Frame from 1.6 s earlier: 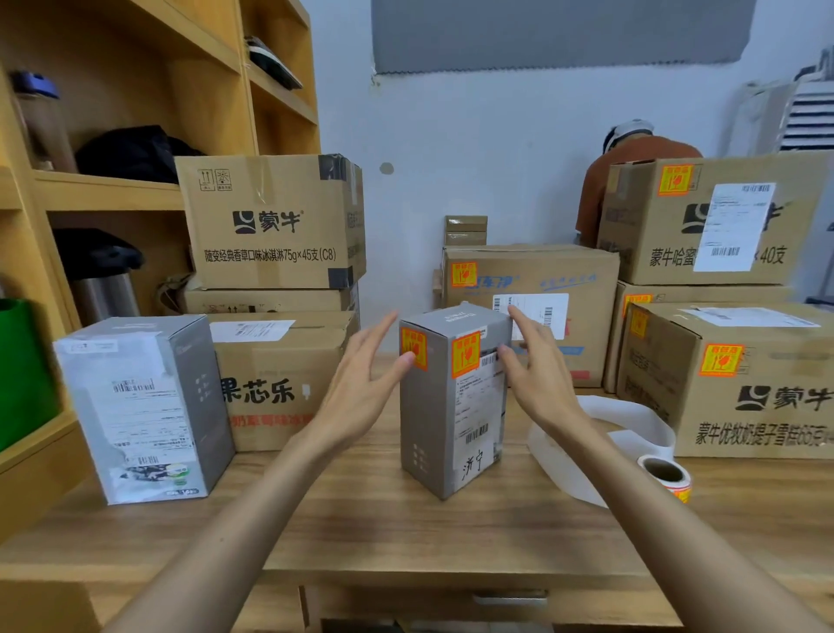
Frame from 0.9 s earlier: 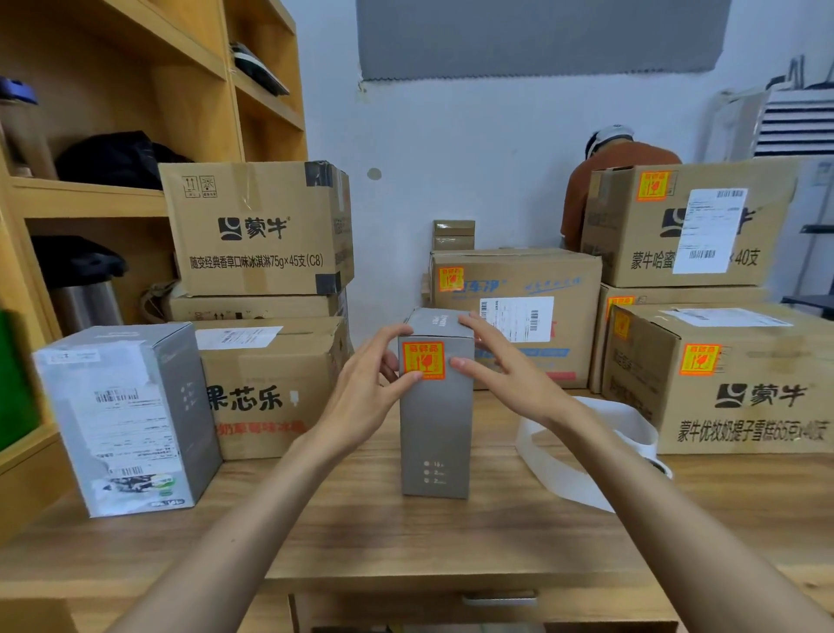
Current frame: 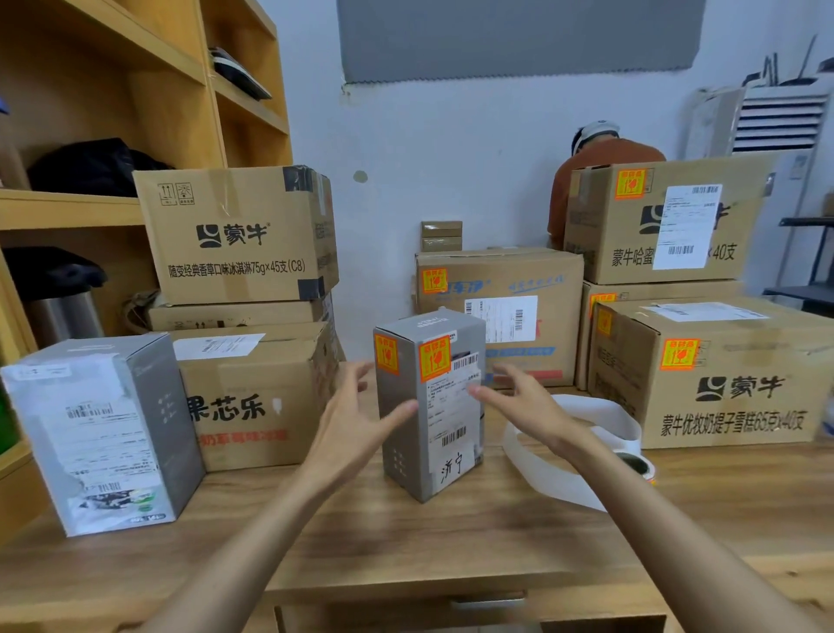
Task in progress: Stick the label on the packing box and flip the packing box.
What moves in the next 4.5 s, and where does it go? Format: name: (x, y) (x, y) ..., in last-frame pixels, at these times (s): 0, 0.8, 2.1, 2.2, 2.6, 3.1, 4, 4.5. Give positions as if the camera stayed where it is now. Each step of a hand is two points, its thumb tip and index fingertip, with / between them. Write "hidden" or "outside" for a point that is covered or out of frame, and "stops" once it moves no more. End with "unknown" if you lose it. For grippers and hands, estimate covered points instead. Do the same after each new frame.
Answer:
gray box with handwritten shipping label: (431, 402) (625, 322) outside outside outside stops
left hand: (415, 403)/(377, 356) (616, 354)/(556, 287) outside/(770, 354) outside/(770, 353) (803, 406)/(773, 361) (588, 435)/(585, 442) (374, 407)/(379, 386) (22, 356)/(5, 324)
right hand: (465, 386)/(483, 366) (665, 329)/(680, 307) outside outside outside (645, 456)/(654, 453) (463, 419)/(482, 415) (157, 368)/(186, 338)

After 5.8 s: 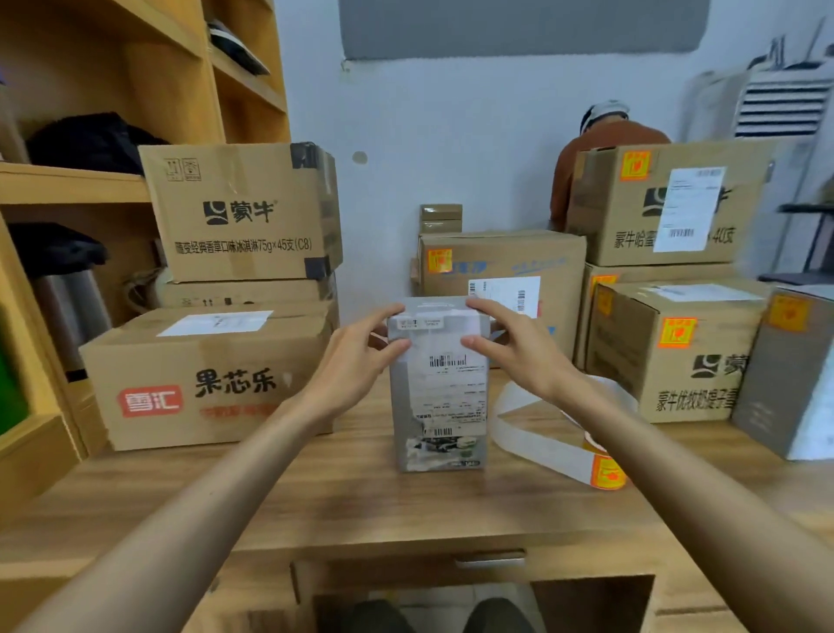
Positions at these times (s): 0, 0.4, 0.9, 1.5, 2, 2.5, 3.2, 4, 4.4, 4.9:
roll of orange stickers with trailing backing strip: (605, 459) (605, 459) (605, 459) (610, 458) (615, 455) (615, 456) (618, 456) (620, 455) (619, 447) (620, 454)
orange fragile sticker: (607, 472) (607, 472) (607, 472) (583, 471) (580, 473) (580, 482) (587, 478) (587, 473) (594, 468) (644, 476)
left hand: (405, 338)/(403, 303) (404, 339)/(400, 297) (532, 417)/(531, 400) (576, 451)/(582, 457) (577, 453)/(584, 463) (580, 457)/(593, 462) (589, 459)/(600, 468) (603, 456)/(608, 461) (585, 443)/(591, 448) (579, 435)/(584, 426)
right hand: (464, 339)/(465, 302) (465, 340)/(468, 301) (583, 406)/(588, 413) (616, 465)/(620, 457) (597, 480)/(615, 479) (588, 464)/(605, 476) (598, 465)/(606, 479) (609, 465)/(612, 474) (632, 476)/(637, 487) (691, 479)/(695, 490)

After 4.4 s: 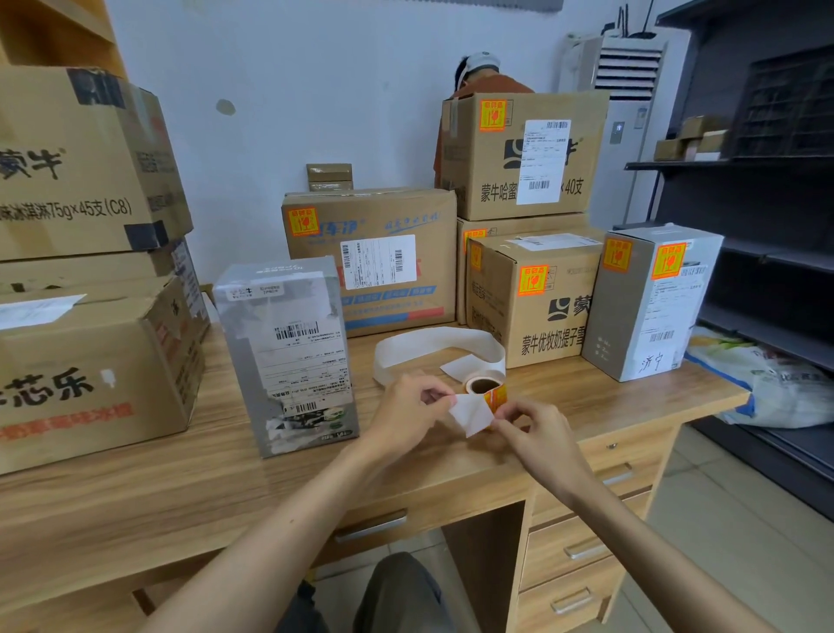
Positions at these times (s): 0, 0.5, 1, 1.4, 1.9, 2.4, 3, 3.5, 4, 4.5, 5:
orange fragile sticker: (474, 415) (517, 414) (449, 378) (375, 343) (257, 330) (244, 314) (247, 313) (245, 311) (248, 312) stops
left hand: (453, 396)/(458, 400) (446, 389)/(452, 380) (442, 344)/(440, 367) (359, 345)/(363, 350) (235, 324)/(237, 331) (228, 303)/(228, 313) (229, 300)/(227, 313) (228, 297)/(202, 274) (231, 289)/(230, 280) (254, 313)/(228, 292) (243, 328)/(231, 285)
right hand: (492, 421)/(495, 430) (538, 414)/(540, 424) (457, 389)/(467, 395) (379, 380)/(395, 380) (281, 323)/(291, 334) (266, 306)/(272, 317) (272, 301)/(278, 313) (271, 293)/(293, 281) (256, 287)/(280, 282) (258, 311)/(287, 282) (269, 326)/(288, 280)

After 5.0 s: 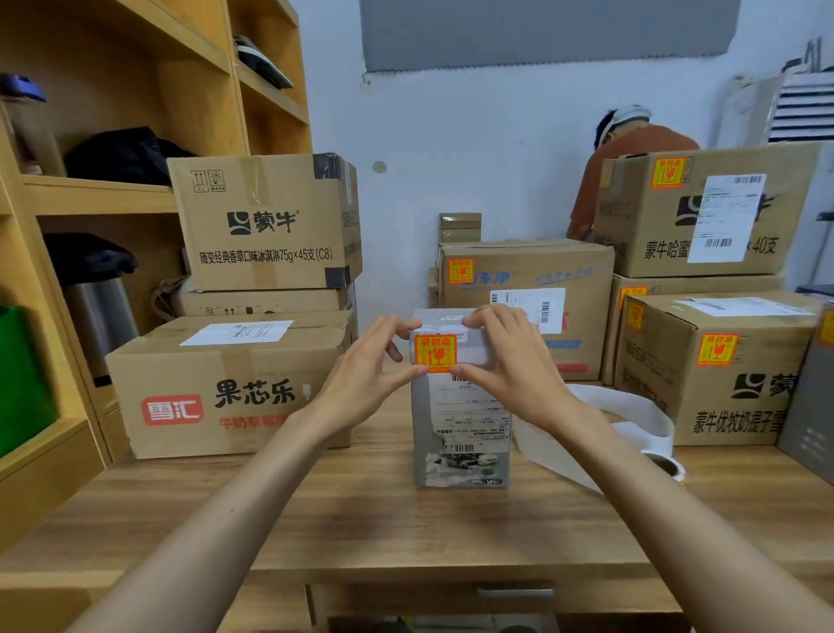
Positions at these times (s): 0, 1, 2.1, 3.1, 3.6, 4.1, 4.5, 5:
orange fragile sticker: (675, 500) (675, 500) hidden (678, 498) (641, 488) (644, 491) (638, 493) (646, 494)
left hand: (426, 367)/(419, 327) (403, 308)/(409, 289) (429, 348)/(424, 310) (638, 480)/(636, 473) (588, 461)/(601, 454) (601, 468)/(619, 457) (608, 476)/(612, 478) (608, 473)/(613, 479)
right hand: (448, 368)/(467, 327) (459, 357)/(477, 326) (475, 350)/(478, 307) (685, 495)/(662, 477) (644, 481)/(643, 471) (645, 484)/(644, 473) (645, 482)/(648, 473) (648, 494)/(666, 484)

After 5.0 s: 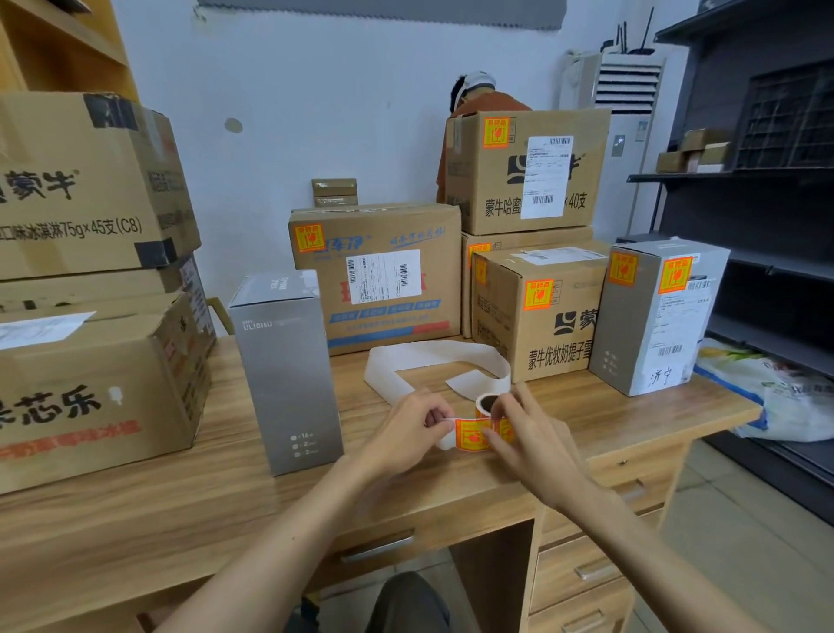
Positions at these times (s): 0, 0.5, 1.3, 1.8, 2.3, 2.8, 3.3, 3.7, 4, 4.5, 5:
orange fragile sticker: (473, 433) (471, 440) (474, 444) (475, 436) (518, 444) (473, 392) (382, 359) (284, 349) (257, 336) stops
left hand: (453, 419)/(456, 424) (458, 424)/(466, 432) (466, 428)/(473, 429) (458, 415)/(465, 415) (457, 413)/(466, 414) (463, 372)/(461, 393) (368, 356)/(372, 369) (269, 344)/(272, 357) (244, 328)/(242, 345) (242, 323)/(238, 342) (247, 322)/(236, 343)
right hand: (482, 432)/(495, 419) (465, 436)/(480, 436) (471, 434)/(475, 439) (497, 444)/(500, 453) (532, 450)/(536, 459) (484, 410)/(494, 416) (402, 361)/(415, 375) (311, 341)/(322, 355) (282, 330)/(294, 343) (280, 325)/(292, 336) (282, 321)/(309, 324)

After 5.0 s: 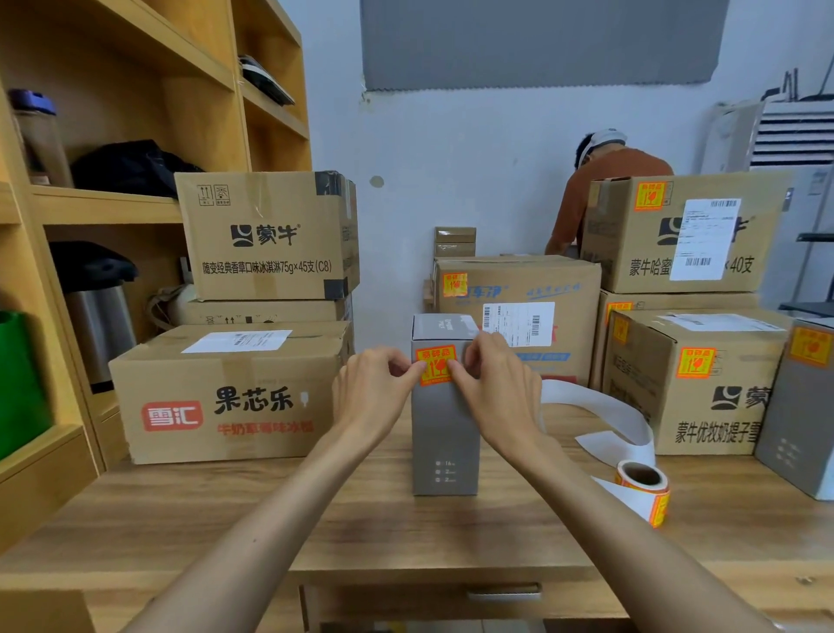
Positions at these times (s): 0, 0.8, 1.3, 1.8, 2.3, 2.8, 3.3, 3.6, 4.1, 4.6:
gray box with torn shipping label: (446, 406) (446, 406) (446, 406) (446, 406) (446, 406) (446, 406) (445, 402) (443, 404) (441, 403) (489, 361)
orange fragile sticker: hidden hidden hidden hidden hidden hidden hidden (470, 361) (424, 359) (468, 310)
orange fragile sticker: (435, 364) (434, 366) (434, 364) (433, 364) (433, 364) (433, 364) (434, 363) (419, 362) (396, 362) (519, 345)
left hand: (422, 356)/(410, 372) (420, 345)/(414, 337) (430, 377)/(413, 335) (426, 368)/(414, 338) (424, 369)/(414, 338) (428, 375)/(413, 340) (419, 363)/(415, 338) (403, 364)/(405, 324) (434, 399)/(400, 354) (470, 360)/(449, 308)
right hand: (451, 358)/(474, 364) (444, 346)/(451, 340) (447, 378)/(448, 336) (449, 371)/(448, 336) (447, 366)/(447, 338) (445, 373)/(447, 336) (449, 374)/(449, 337) (463, 342)/(466, 317) (478, 359)/(478, 363) (517, 340)/(522, 321)

